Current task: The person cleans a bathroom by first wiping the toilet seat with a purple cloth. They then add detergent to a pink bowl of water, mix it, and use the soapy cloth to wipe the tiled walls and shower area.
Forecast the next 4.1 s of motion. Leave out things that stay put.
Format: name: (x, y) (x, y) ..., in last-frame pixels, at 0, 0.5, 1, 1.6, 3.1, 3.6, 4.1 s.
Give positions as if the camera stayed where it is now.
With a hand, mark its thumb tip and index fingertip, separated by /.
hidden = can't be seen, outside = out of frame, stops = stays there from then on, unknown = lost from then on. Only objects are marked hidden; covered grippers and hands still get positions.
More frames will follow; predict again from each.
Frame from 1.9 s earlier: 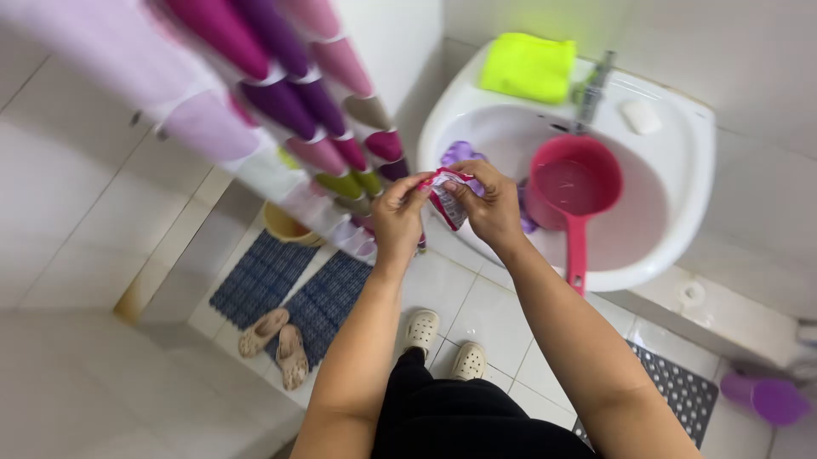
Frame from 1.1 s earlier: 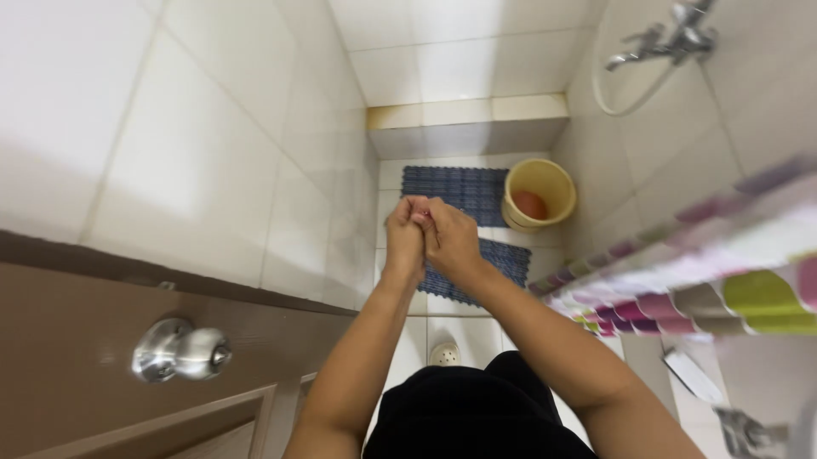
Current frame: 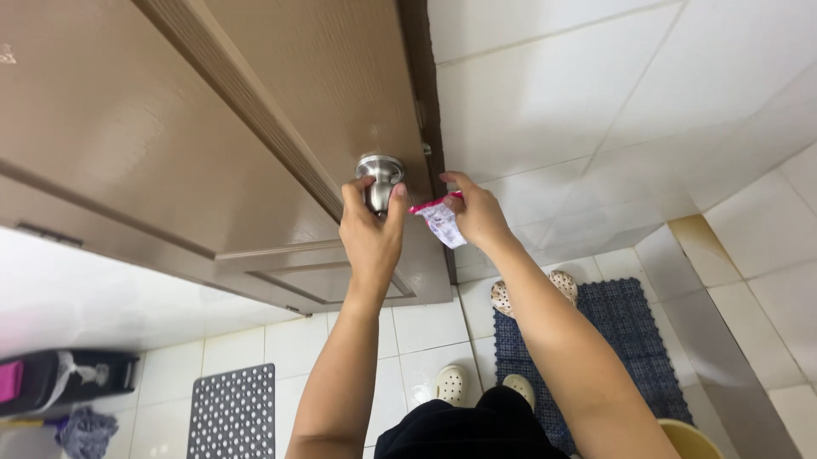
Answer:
pink and white detergent sachet: (442, 221) (442, 256) (427, 289) (448, 219) (352, 150) (349, 229) (326, 136)
brown door with silver knob: (262, 159) (281, 214) (167, 332) (108, 272) stops
left hand: (400, 188)/(371, 183) (448, 284)/(406, 294) (452, 303)/(431, 291) (438, 222)/(430, 208) (350, 161)/(354, 152) (342, 207)/(346, 219) (284, 156)/(279, 155)
right hand: (447, 199)/(446, 175) (431, 241)/(420, 240) (415, 267)/(404, 268) (446, 186)/(438, 178) (356, 138)/(368, 118) (344, 227)/(349, 232) (326, 137)/(329, 145)

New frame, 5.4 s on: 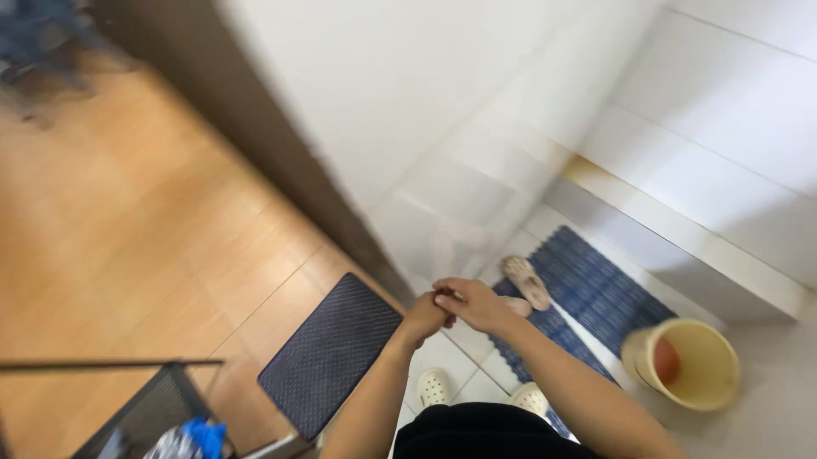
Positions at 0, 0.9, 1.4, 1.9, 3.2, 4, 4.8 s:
left hand: (454, 306)/(459, 307) (816, 402)/(815, 402) outside outside outside outside outside
right hand: (439, 300)/(436, 290) outside outside outside outside outside outside

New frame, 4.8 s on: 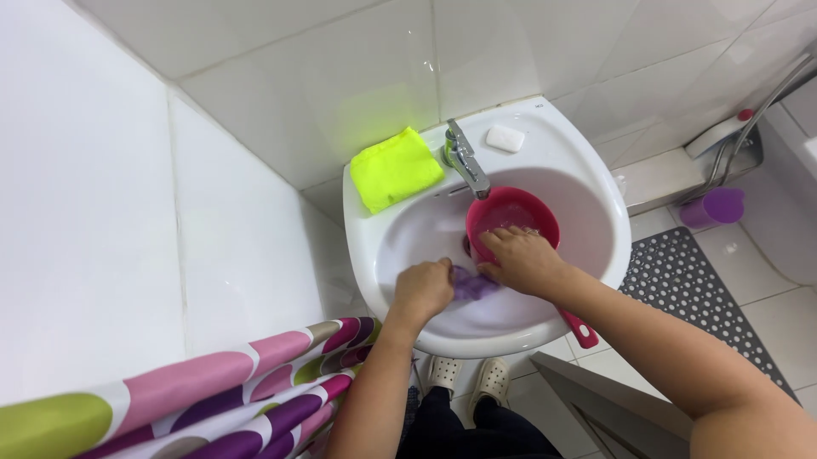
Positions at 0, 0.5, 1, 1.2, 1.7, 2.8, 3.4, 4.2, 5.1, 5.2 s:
purple striped cloth: (470, 283) (438, 244) (472, 242) (488, 253) (525, 265) (575, 147) (540, 133) (526, 210) (514, 230) (520, 237)
pink water dipper bowl with handle: (513, 227) (513, 227) (513, 227) (513, 227) (513, 227) (491, 232) (483, 235) (470, 235) (470, 234) (468, 227)
left hand: (448, 276)/(445, 275) (441, 228)/(427, 234) (473, 235)/(471, 225) (488, 231)/(496, 223) (538, 261)/(544, 244) (549, 219)/(534, 192) (550, 248)/(529, 239) (498, 259)/(449, 221) (481, 254)/(457, 221) (526, 259)/(487, 204)
right hand: (481, 272)/(484, 240) (477, 262)/(479, 235) (488, 276)/(505, 244) (508, 287)/(526, 257) (565, 265)/(531, 232) (538, 173)/(561, 130) (509, 181)/(516, 131) (511, 190)/(519, 188) (491, 204)/(496, 203) (494, 207)/(497, 196)

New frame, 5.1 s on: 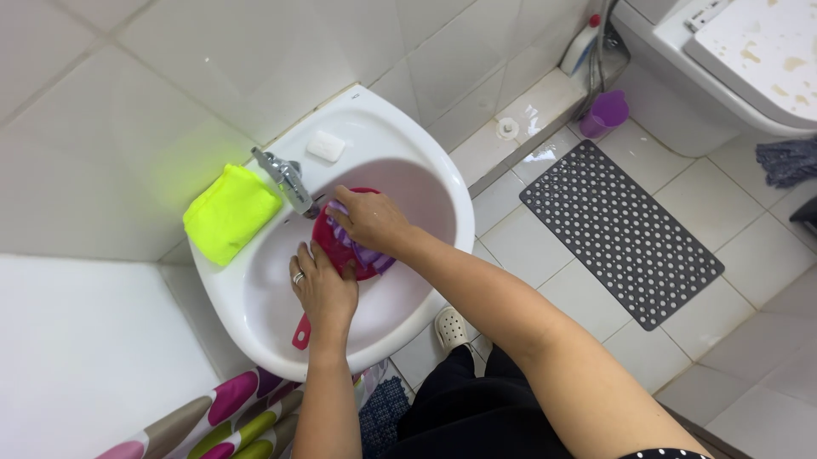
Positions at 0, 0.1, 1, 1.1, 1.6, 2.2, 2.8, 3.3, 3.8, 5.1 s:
purple striped cloth: (357, 236) (358, 244) (391, 197) (443, 175) outside outside outside outside (772, 23) (790, 61)
left hand: (348, 264)/(311, 242) (382, 258)/(324, 219) (391, 205)/(382, 180) (447, 193)/(425, 149) (755, 126)/(777, 106) outside outside outside (728, 52)/(730, 43) (731, 55)/(730, 41)
right hand: (330, 217)/(340, 211) (327, 222)/(333, 207) (384, 173)/(395, 169) (441, 155)/(440, 144) outside outside outside outside (754, 34)/(774, 24) (771, 68)/(789, 56)

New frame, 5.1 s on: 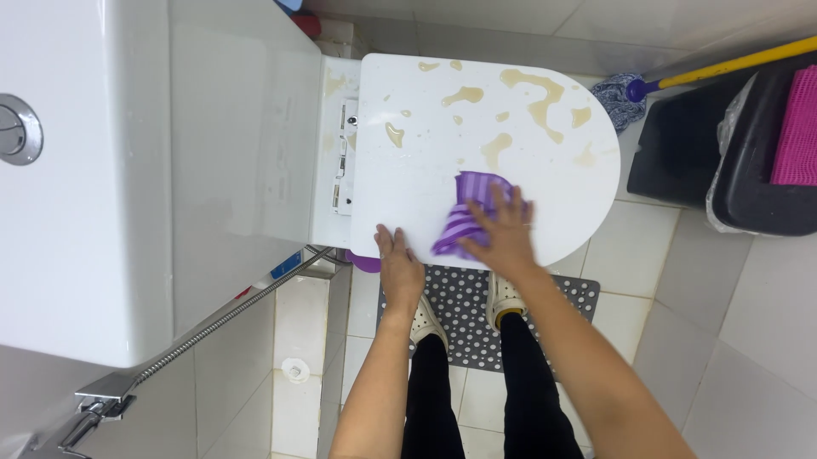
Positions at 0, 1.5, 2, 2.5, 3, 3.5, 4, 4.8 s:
purple striped cloth: (474, 213) (381, 188) (529, 55) (408, 120) (629, 143) (458, 88) (600, 143) (358, 161)
left hand: (406, 253)/(393, 228) (382, 242)/(361, 216) (451, 219)/(382, 178) (453, 221)/(385, 181) (454, 218)/(383, 179) (454, 219)/(384, 179) (453, 217)/(381, 173) (388, 178)/(369, 153)
right hand: (459, 245)/(469, 202) (378, 231)/(365, 198) (510, 68)/(515, 37) (395, 158)/(393, 121) (630, 152)/(631, 119) (438, 125)/(442, 88) (596, 104)/(605, 110) (429, 172)/(444, 130)

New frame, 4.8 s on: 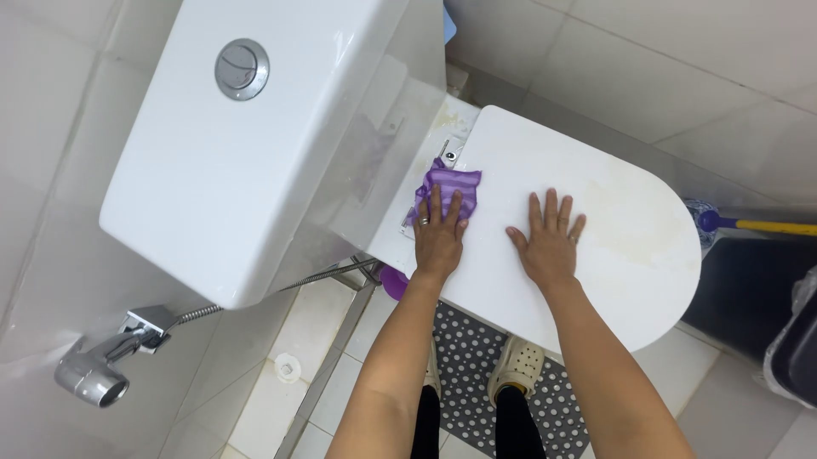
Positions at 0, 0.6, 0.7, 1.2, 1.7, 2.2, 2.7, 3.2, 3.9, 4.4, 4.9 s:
purple striped cloth: (446, 195) (448, 129) (478, 107) (448, 142) (520, 110) (606, 199) (666, 253) (488, 255) (491, 354) (511, 419) (498, 440)
left hand: (468, 220)/(458, 192) (477, 112)/(463, 115) (475, 96)/(475, 109) (468, 142)/(458, 141) (527, 117)/(528, 121) (622, 239)/(620, 198) (644, 330)/(658, 289) (495, 318)/(488, 279) (494, 395)/(500, 368) (467, 403)/(491, 382) (457, 413)/(490, 409)
right hand: (508, 229)/(535, 196) (509, 233)/(533, 201) (509, 233)/(533, 200) (513, 234)/(536, 200) (512, 236)/(535, 203) (645, 255)/(673, 240) (625, 290)/(660, 270) (461, 306)/(480, 262) (530, 351)/(499, 314) (487, 419)/(515, 444) outside

